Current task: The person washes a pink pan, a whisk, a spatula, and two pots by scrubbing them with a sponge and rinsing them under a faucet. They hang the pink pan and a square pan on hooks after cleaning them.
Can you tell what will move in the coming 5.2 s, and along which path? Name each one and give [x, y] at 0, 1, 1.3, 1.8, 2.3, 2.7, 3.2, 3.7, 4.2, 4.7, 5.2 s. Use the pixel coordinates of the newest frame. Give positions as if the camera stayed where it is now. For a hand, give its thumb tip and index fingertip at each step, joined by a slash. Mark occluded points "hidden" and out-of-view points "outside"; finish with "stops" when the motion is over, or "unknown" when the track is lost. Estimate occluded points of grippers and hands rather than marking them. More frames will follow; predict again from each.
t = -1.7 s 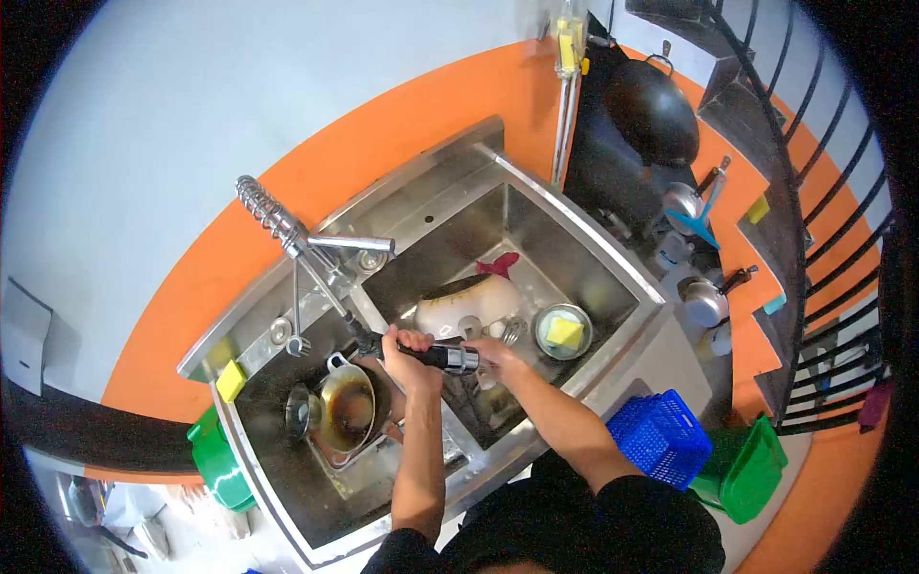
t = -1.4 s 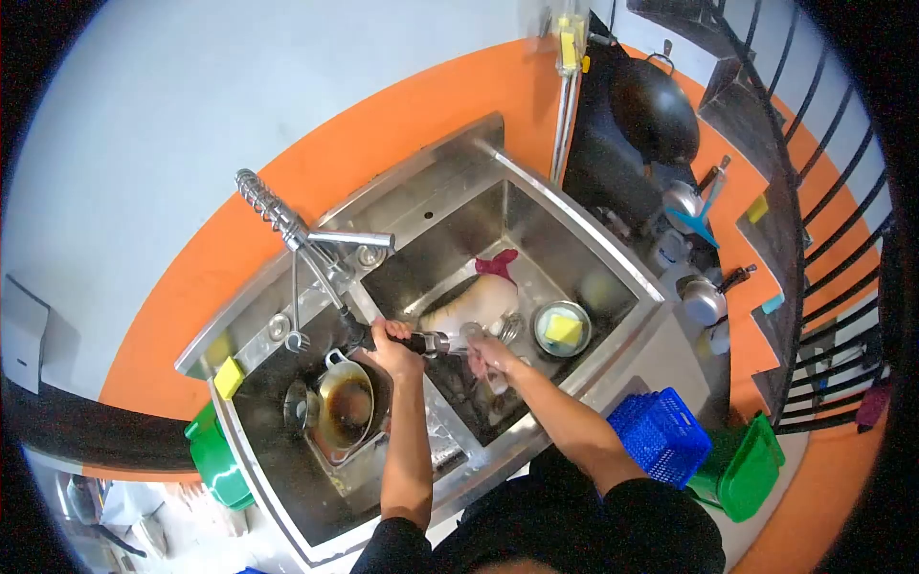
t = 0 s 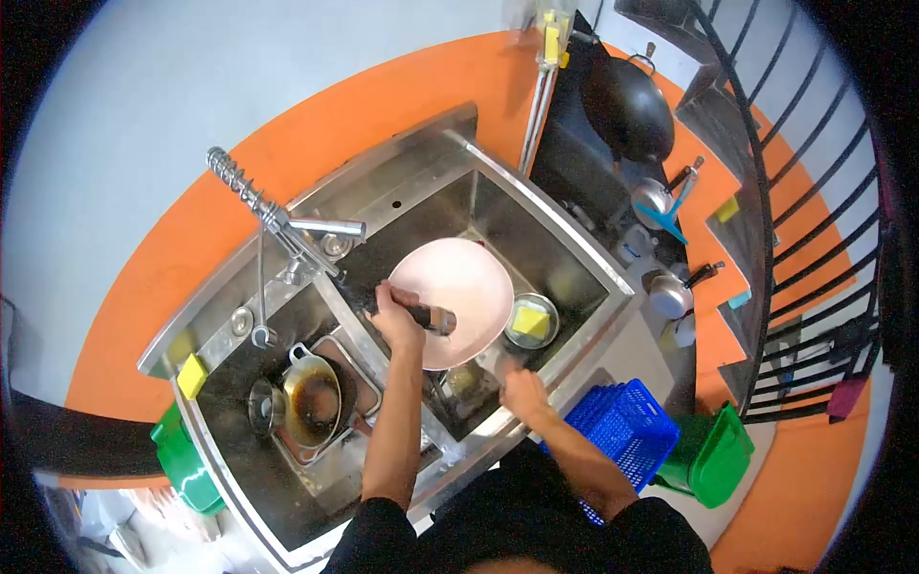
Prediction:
pink frying pan: [452, 298] [450, 305] [453, 292] [449, 331] [445, 280] [429, 292] [458, 311] [475, 302] [450, 294] [432, 287] [428, 308]
faucet spray nozzle: [416, 314] [387, 310] [415, 322] [342, 284] [407, 340] [390, 336] [416, 317] [371, 328] [403, 352] [399, 344] [394, 338]
left hand: [384, 279]/[392, 297] [379, 275]/[382, 287] [385, 284]/[394, 298] [334, 263]/[338, 267] [384, 308]/[394, 323] [365, 308]/[377, 322] [387, 286]/[391, 299] [358, 300]/[363, 308] [371, 321]/[379, 337] [369, 314]/[377, 329] [373, 309]/[377, 316]
right hand: [504, 386]/[510, 370] [495, 395]/[495, 387] [491, 387]/[494, 379] [500, 421]/[502, 413] [482, 357]/[483, 363] [452, 348]/[456, 355] [498, 376]/[505, 377] [523, 384]/[528, 382] [485, 369]/[491, 374] [468, 351]/[470, 352] [467, 371]/[474, 347]

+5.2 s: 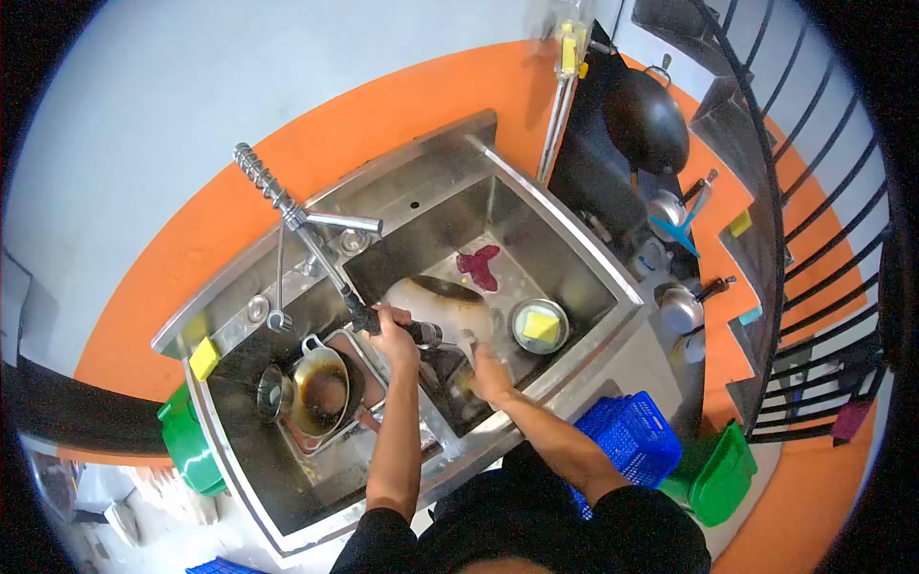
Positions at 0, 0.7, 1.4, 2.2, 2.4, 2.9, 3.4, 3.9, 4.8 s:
pink frying pan: [439, 306] [444, 279] [485, 325] [452, 314] [444, 307] [395, 343] [375, 377] [380, 372] [382, 386]
faucet spray nozzle: [402, 329] [422, 340] [390, 316] [359, 309] [300, 321] [346, 285] stops
left hand: [385, 301]/[389, 308] [405, 308]/[406, 325] [382, 287]/[379, 295] [339, 288]/[347, 300] [312, 307]/[301, 312] [379, 351]/[362, 346] [359, 364]/[347, 367] [361, 362]/[348, 362] [375, 320]/[357, 303]
right hand: [473, 370]/[481, 346] [475, 342]/[473, 344] [538, 397]/[531, 399] [535, 393]/[522, 394] [524, 404]/[513, 397] [447, 463]/[444, 449] [429, 489]/[426, 473] [433, 484]/[429, 470] [440, 476]/[433, 470]

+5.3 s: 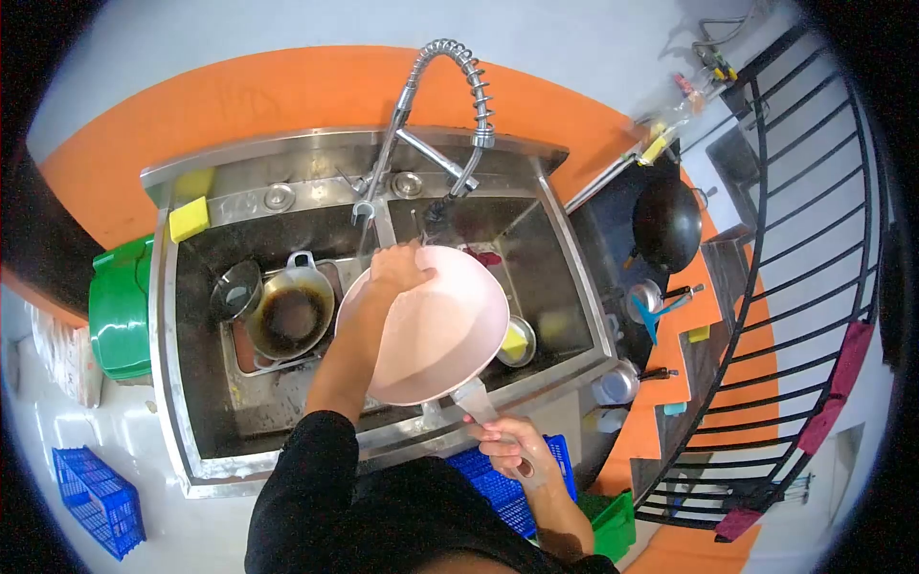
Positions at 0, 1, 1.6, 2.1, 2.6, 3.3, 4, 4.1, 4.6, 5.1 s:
pink frying pan: [428, 326] [412, 324] [409, 322] [414, 322] [407, 317] [376, 348] [606, 306] [630, 299] [708, 342] [661, 380]
left hand: [430, 269]/[415, 247] [357, 292]/[353, 282] [375, 273]/[359, 261] [379, 287]/[380, 255] [414, 334]/[408, 300] [275, 328]/[314, 314] [578, 367]/[533, 337] [597, 359]/[566, 328] [651, 329]/[651, 321] [670, 348]/[669, 346]
right hand: [494, 421]/[475, 419] [477, 425]/[462, 419] [469, 425]/[454, 417] [474, 421]/[459, 415] [457, 429]/[444, 420] [435, 444]/[442, 415] [632, 340]/[622, 330] [649, 340]/[643, 331] [740, 397]/[736, 388] [672, 380]/[667, 383]

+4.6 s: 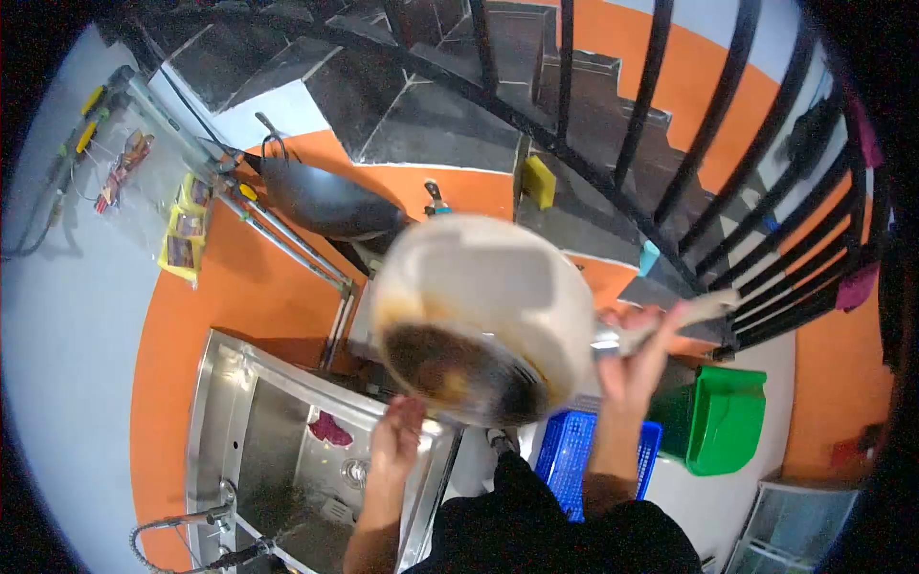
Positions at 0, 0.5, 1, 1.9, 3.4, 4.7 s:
pink frying pan: [484, 319] [540, 371] [555, 386] [538, 323] [542, 315] [542, 315]
small steel saucepan with black handle: [554, 317] [554, 317] [560, 318] [429, 355] [458, 292] [443, 263]
blue squeegee: [437, 210] [437, 210] [437, 210] [437, 210] [496, 257] [437, 282]
left hand: [401, 407]/[397, 386] [514, 290]/[512, 284] [564, 300]/[553, 290] [428, 334]/[427, 327] [454, 252]/[437, 231] [333, 557]/[332, 554]
right hand: [683, 307]/[649, 316] [555, 341]/[553, 353] [566, 348]/[564, 359] [547, 294]/[546, 306] [496, 259]/[503, 246] [433, 258]/[449, 260]

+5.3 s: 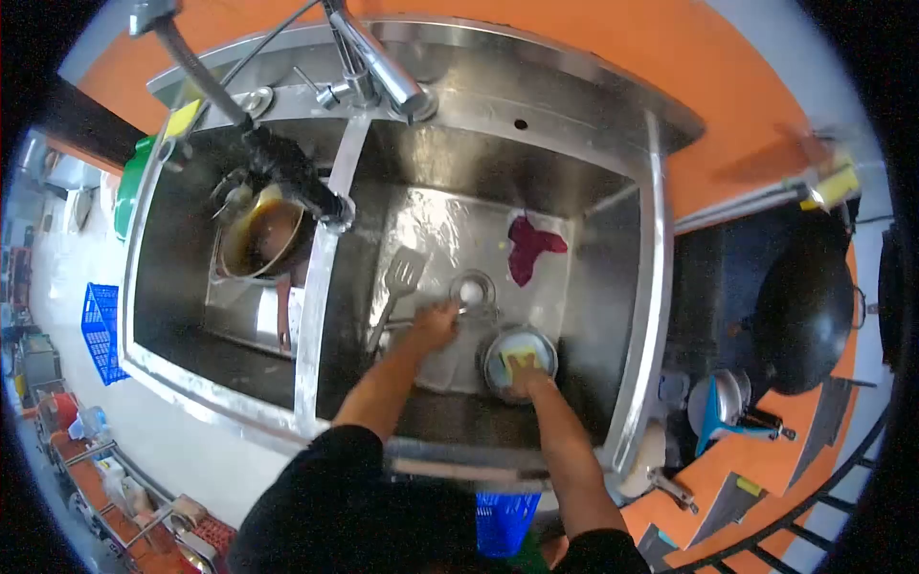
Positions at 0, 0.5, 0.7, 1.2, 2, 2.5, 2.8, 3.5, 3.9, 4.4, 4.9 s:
metal whisk: [462, 313] [477, 243] [506, 273] [497, 278] [433, 182] [521, 207] [536, 278] [496, 322] [513, 320] [560, 323] [523, 310]
yellow-green sponge: [520, 360] [533, 341] [485, 307] [529, 230] [510, 356] [579, 355] [573, 375] [536, 444] [558, 471] [553, 339] [564, 294]
left hand: [452, 325]/[453, 302] [479, 273]/[455, 240] [490, 296]/[472, 274] [494, 314]/[479, 289] [442, 205]/[474, 222] [518, 265]/[537, 275] [525, 329]/[548, 321] [514, 355]/[524, 357] [519, 350]/[511, 338] [560, 358]/[559, 340] [516, 358]/[511, 346]
right hand: [512, 375]/[512, 359] [536, 338]/[537, 316] [501, 317]/[515, 283] [511, 231]/[520, 216] [501, 330]/[508, 300] [536, 338]/[560, 300] [564, 315]/[565, 303] [555, 372]/[538, 374] [538, 430]/[558, 426] [544, 329]/[548, 306] [554, 259]/[553, 240]

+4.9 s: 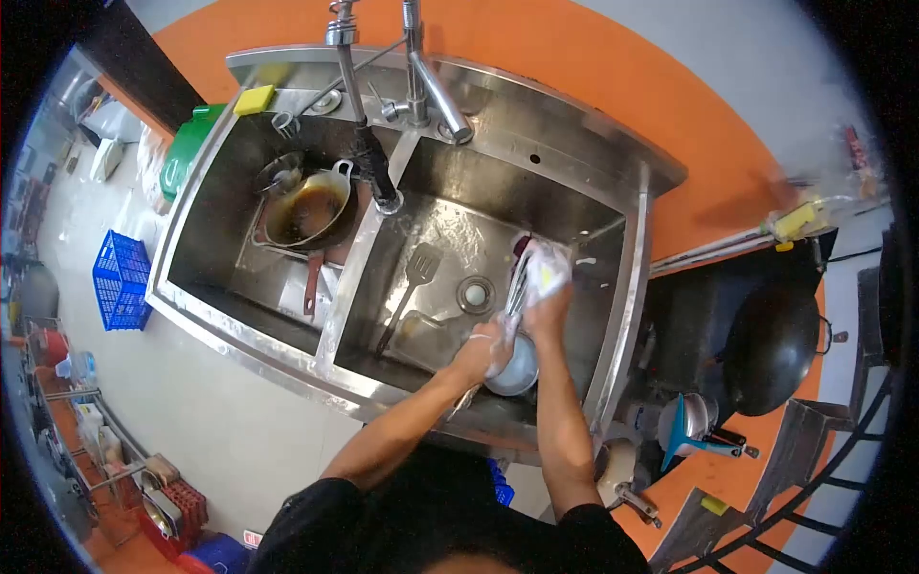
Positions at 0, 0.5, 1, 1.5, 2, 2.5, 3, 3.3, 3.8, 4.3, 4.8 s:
metal whisk: [517, 297] [488, 257] [504, 261] stops
yellow-green sponge: [546, 271] [528, 363] [517, 365] [528, 352] [519, 293] [505, 242] [539, 227] [520, 242] [511, 267] [494, 321] [483, 346]
slotted spatula: [418, 274] [418, 274] [418, 274] [443, 272] [479, 268] [467, 265] [502, 290] [491, 299] [458, 219] [506, 228] [451, 237]
left hand: [507, 332]/[504, 324] [494, 287]/[484, 282] [454, 279]/[443, 265] [431, 273]/[435, 250] [464, 291]/[468, 277] [479, 300]/[489, 281] [508, 306]/[511, 288] [501, 318]/[510, 303] [487, 253]/[495, 250] [504, 252]/[510, 254] [345, 243]/[350, 246]
right hand: [543, 254]/[544, 241] [510, 367]/[520, 363] [504, 381]/[513, 379] [518, 354]/[535, 347] [512, 293]/[528, 281] [505, 242]/[512, 231] [532, 227]/[546, 219] [529, 234]/[532, 223] [505, 264]/[510, 242] [492, 324]/[493, 308] [480, 336]/[486, 332]

